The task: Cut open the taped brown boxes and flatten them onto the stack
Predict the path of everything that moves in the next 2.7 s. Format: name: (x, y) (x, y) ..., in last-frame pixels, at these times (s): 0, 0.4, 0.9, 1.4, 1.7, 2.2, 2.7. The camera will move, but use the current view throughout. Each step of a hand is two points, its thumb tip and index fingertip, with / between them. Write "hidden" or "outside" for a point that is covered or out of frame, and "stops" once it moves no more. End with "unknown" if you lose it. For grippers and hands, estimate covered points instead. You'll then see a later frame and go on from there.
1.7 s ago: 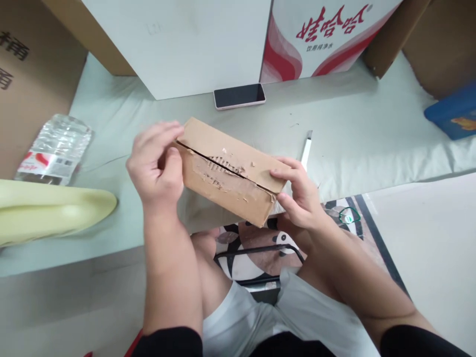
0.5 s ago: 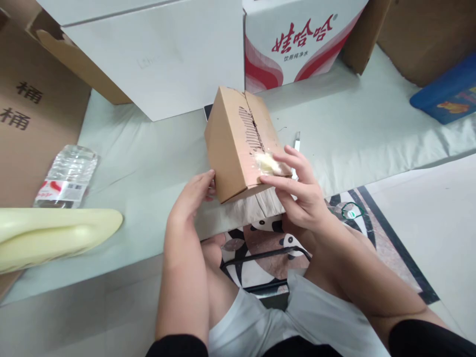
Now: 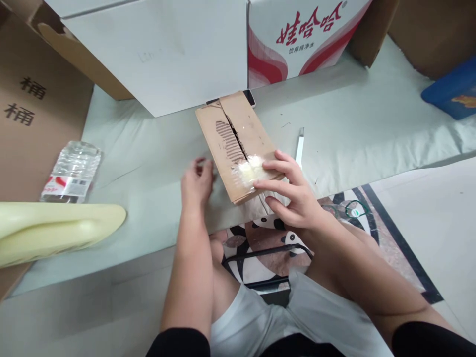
white utility knife: (300, 147) (300, 147) (304, 142) (312, 197) (298, 204) (288, 209) (280, 211)
left hand: (212, 157)/(211, 158) (225, 171)/(228, 148) (226, 171)/(228, 148) (226, 162)/(228, 149) (246, 169)/(229, 148) stops
right hand: (269, 197)/(252, 187) (290, 173)/(281, 157) (307, 146)/(295, 133) (299, 192)/(287, 197) (290, 196)/(280, 203) (279, 200)/(274, 211) (270, 198)/(266, 208)

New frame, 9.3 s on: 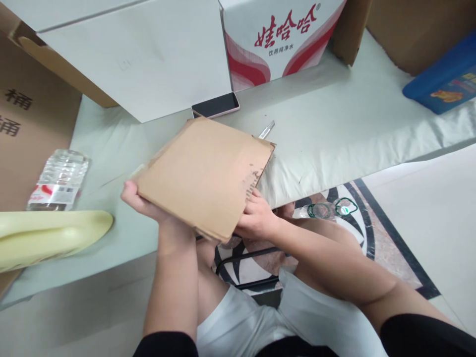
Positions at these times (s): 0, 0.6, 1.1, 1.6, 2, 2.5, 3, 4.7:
brown cardboard box with torn flaps: (205, 178) (197, 208) (306, 81) outside (359, 30) stops
brown cardboard box with clear tape: (71, 67) (71, 67) (71, 67) (71, 67) (71, 67) (71, 67) (86, 97) (195, 142)
left hand: (118, 179)/(158, 181) (78, 193)/(124, 168) (95, 176)/(129, 165) (125, 158)/(159, 163) (87, 178)/(125, 178) (65, 208)/(79, 209) (53, 210)/(61, 213) (130, 165)/(145, 165)
right hand: (224, 227)/(221, 222) (266, 184)/(261, 184) unknown

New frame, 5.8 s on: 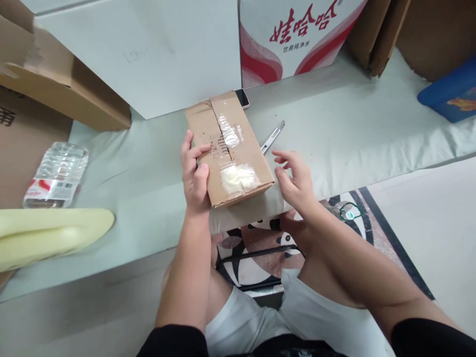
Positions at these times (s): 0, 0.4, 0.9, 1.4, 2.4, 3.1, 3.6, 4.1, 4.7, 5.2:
brown cardboard box with clear tape: (229, 149) (228, 148) (230, 149) (232, 150) (231, 151) (233, 151) (235, 152) (235, 152) (206, 150) (231, 153)
white utility knife: (273, 137) (270, 146) (310, 137) (309, 154) (307, 194) (319, 197) (321, 197) (330, 196) (289, 157) hidden
left hand: (205, 167)/(209, 151) (204, 167)/(209, 150) (224, 199)/(233, 168) (246, 205)/(243, 181) (247, 205)/(243, 181) (246, 201)/(245, 182) (248, 198)/(247, 183) (250, 199)/(243, 175) (174, 184)/(170, 155) (184, 172)/(190, 165)
right hand: (275, 169)/(267, 152) (273, 156)/(272, 158) (308, 181)/(309, 161) unknown

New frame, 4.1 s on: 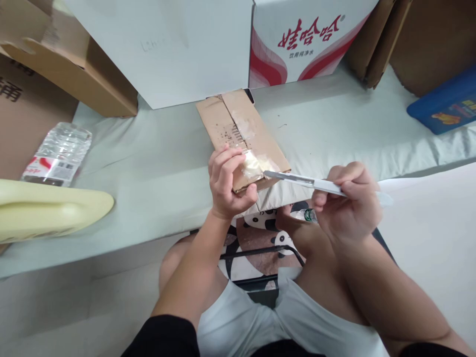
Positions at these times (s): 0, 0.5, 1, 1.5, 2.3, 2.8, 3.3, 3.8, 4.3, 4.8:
brown cardboard box with clear tape: (243, 139) (213, 138) (236, 145) (248, 140) (250, 146) (247, 176) (231, 150) (224, 152) (249, 197) (262, 189)
white utility knife: (327, 186) (289, 155) hidden hidden hidden hidden hidden hidden hidden hidden
left hand: (254, 184)/(249, 160) (183, 165)/(179, 140) (189, 160)/(194, 155) (199, 160)/(205, 162) (194, 169)/(211, 171) unknown
right hand: (339, 182)/(343, 189) (278, 173)/(283, 158) (261, 182)/(254, 172) (270, 181)/(269, 162) (306, 153)/(297, 163) (314, 159)/(298, 154) (303, 157)/(313, 141) (290, 160)/(303, 150) (293, 165)/(287, 157) (299, 165)/(297, 164)

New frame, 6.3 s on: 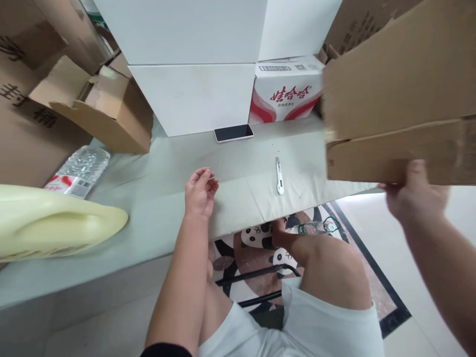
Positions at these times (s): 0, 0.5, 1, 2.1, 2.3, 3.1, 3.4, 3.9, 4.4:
brown cardboard box with torn flaps: (341, 95) (341, 95) (341, 95) (363, 81) (360, 75) (339, 82) (317, 94) stops
brown cardboard box with clear tape: (405, 104) (385, 82) (349, 78) (371, 79) (369, 75) (344, 84) (318, 99) stops
brown cardboard box with raised flaps: (108, 111) (108, 111) (108, 111) (108, 111) (108, 111) (108, 111) (108, 111) (104, 121) (147, 147)
bundle of flattened brown cardboard: (329, 90) (329, 90) (329, 90) (349, 70) (346, 65) (330, 78) (312, 91) stops
left hand: (212, 167)/(205, 171) (238, 165)/(233, 169) (242, 157)/(236, 161) (237, 158)/(233, 162) (237, 159)/(233, 163) (232, 157)/(229, 161) (206, 170)/(207, 173) (151, 176)/(161, 179) (104, 197)/(109, 195)
right hand: (401, 156)/(417, 156) (376, 116)/(373, 118) (345, 93)/(352, 83) (357, 93)/(365, 81) (353, 94)/(361, 83) (334, 104)/(348, 86) (321, 77)/(325, 53) (106, 142)/(97, 140) (177, 157)/(178, 170)

